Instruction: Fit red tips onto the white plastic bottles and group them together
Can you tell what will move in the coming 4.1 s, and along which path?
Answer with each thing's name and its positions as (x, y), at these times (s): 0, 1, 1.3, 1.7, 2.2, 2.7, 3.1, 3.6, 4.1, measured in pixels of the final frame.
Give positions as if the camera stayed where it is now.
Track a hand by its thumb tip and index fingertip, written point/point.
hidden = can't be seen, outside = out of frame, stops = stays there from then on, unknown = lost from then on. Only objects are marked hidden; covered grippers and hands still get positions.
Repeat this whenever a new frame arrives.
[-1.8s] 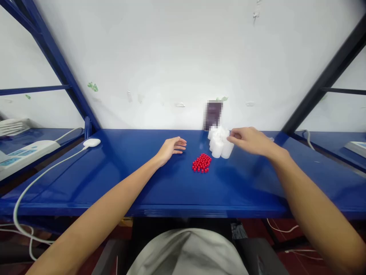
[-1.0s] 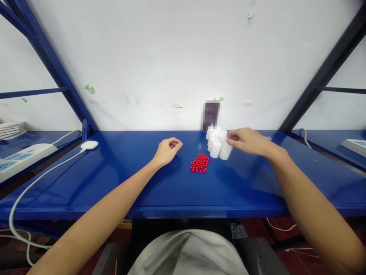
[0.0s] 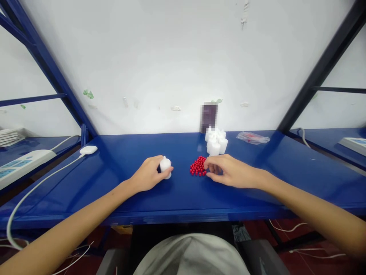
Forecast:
white plastic nozzle bottle piece: (166, 167) (173, 149) (171, 149) (171, 133) (167, 127) (174, 119) (183, 120) (189, 126) (197, 133)
small red tip: hidden (179, 131) (171, 138) (168, 131) (164, 124) hidden hidden hidden (182, 120)
left hand: (173, 169)/(169, 169) (176, 140)/(180, 148) (172, 137)/(178, 148) (169, 125)/(175, 130) (168, 121)/(171, 124) (175, 120)/(179, 124) (181, 124)/(180, 121) (189, 136)/(187, 135) (183, 129)/(184, 127)
right hand: (207, 175)/(207, 173) (181, 133)/(180, 133) (175, 142)/(174, 141) (168, 139)/(165, 135) (166, 131)/(165, 131) (174, 124)/(173, 128) (183, 121)/(183, 127) (179, 133)/(180, 135) (191, 137)/(189, 137)

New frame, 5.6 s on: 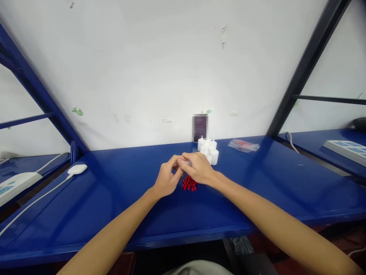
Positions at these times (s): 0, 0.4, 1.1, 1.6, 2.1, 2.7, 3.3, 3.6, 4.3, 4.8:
white plastic nozzle bottle piece: (187, 162) (161, 162) (158, 162) (158, 162) (158, 162) (158, 162) (158, 162) hidden hidden hidden
white plastic nozzle bottle piece: hidden hidden hidden hidden hidden hidden hidden (172, 154) (160, 159) (158, 160)
small red tip: hidden hidden hidden hidden (177, 159) (172, 156) (168, 153) (165, 152) (158, 154) (158, 154)
left hand: (185, 166)/(186, 164) (162, 160)/(161, 161) (182, 184)/(185, 182) (183, 183)/(185, 184) (179, 162)/(180, 160) (183, 163)/(184, 162) (184, 165)/(185, 163) (167, 152)/(167, 153) (162, 156)/(161, 157) (179, 182)/(183, 181)
right hand: (178, 160)/(187, 167) (180, 158)/(190, 167) (185, 149)/(185, 156) (180, 154)/(184, 166) (179, 158)/(186, 172) (181, 158)/(187, 171) (179, 162)/(181, 171) (176, 159)/(178, 160) (180, 162)/(181, 165) (185, 153)/(182, 160)

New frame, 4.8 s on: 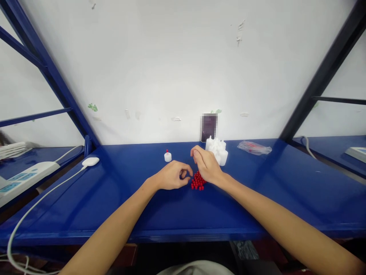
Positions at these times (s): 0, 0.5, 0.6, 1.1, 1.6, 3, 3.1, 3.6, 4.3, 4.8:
white plastic nozzle bottle piece: hidden hidden hidden hidden hidden (163, 146) (166, 147) (169, 154) stops
small red tip: hidden hidden hidden hidden hidden hidden (161, 144) (167, 147) stops
left hand: (188, 179)/(192, 179) (192, 183)/(194, 182) (194, 182)/(194, 182) (193, 159)/(192, 159) (195, 161)/(195, 160) (161, 144)/(159, 147) (163, 146)/(163, 147) (168, 150)/(167, 146) (189, 187)/(194, 186) (188, 156)/(187, 155)
right hand: (196, 151)/(192, 158) (191, 158)/(197, 167) (192, 158)/(199, 168) (190, 155)/(194, 168) (192, 156)/(191, 171) (186, 164)/(191, 163) (188, 160)/(191, 163) (188, 160)/(190, 164) (192, 156)/(190, 162) (188, 158)/(194, 166)

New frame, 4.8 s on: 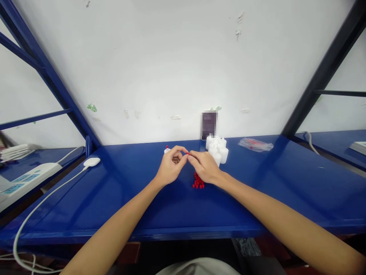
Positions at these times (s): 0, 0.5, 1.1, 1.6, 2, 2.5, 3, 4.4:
white plastic nozzle bottle piece: hidden hidden hidden (198, 163) (195, 157) (163, 143) (168, 151) (167, 152)
small red tip: (188, 154) (190, 155) (192, 156) (178, 148) (168, 144) (159, 139) (166, 143) (167, 144)
left hand: (188, 155)/(186, 154) (195, 160)/(194, 160) (194, 157)/(193, 156) (195, 161)/(197, 158) (195, 159)/(195, 158) (162, 140)/(162, 139) (167, 146)/(167, 142) (196, 173)/(193, 175)
right hand: (188, 156)/(193, 165) (190, 155)/(195, 164) (194, 154)/(191, 159) (193, 157)/(191, 154) (191, 156)/(189, 153) (217, 135)/(215, 128) (216, 146)/(217, 144) (210, 165)/(211, 162)

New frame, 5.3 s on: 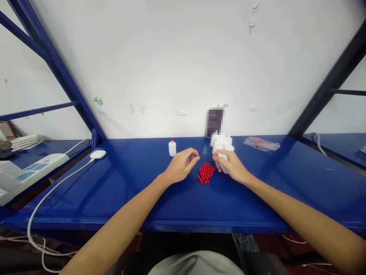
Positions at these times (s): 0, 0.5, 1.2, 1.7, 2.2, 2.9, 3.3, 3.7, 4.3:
white plastic nozzle bottle piece: hidden (203, 154) (203, 159) (202, 157) (169, 135) (173, 138) (173, 143) stops
stack of white plastic nozzle pieces: (224, 162) hidden hidden hidden (213, 154) (213, 157) (210, 161) (207, 153) (216, 154)
small red tip: hidden hidden hidden (197, 153) (164, 134) (170, 133) (173, 136) stops
left hand: (199, 158)/(198, 159) (197, 152)/(197, 153) (200, 162)/(203, 160) (198, 157)/(199, 156) (167, 135)/(167, 135) (172, 137)/(173, 137) (176, 142)/(176, 136) (202, 159)/(196, 162) (197, 169)/(201, 168)
right hand: (215, 158)/(215, 161) (196, 156)/(199, 161) (195, 157)/(201, 166) (196, 154)/(200, 162) (210, 150)/(207, 145) (210, 146)/(206, 148) (209, 149)/(204, 149) (207, 141)/(203, 144) (215, 144)/(212, 147)

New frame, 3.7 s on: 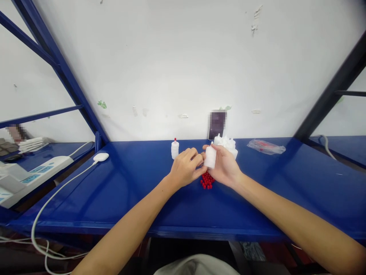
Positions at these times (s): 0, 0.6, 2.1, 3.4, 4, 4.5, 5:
stack of white plastic nozzle pieces: (210, 157) (219, 158) hidden (216, 157) (212, 158) (209, 161) (208, 163)
left hand: (205, 163)/(199, 166) (200, 173)/(204, 171) (204, 164)/(205, 162) (197, 168)/(200, 165) (200, 170)/(204, 168) (201, 164)/(201, 164) (200, 161)/(205, 161)
right hand: (210, 145)/(206, 148) (218, 147)/(215, 151) (198, 159)/(205, 168) (213, 151)/(209, 156) (207, 150)/(206, 156) (206, 149)/(205, 158) (205, 155)/(205, 167)

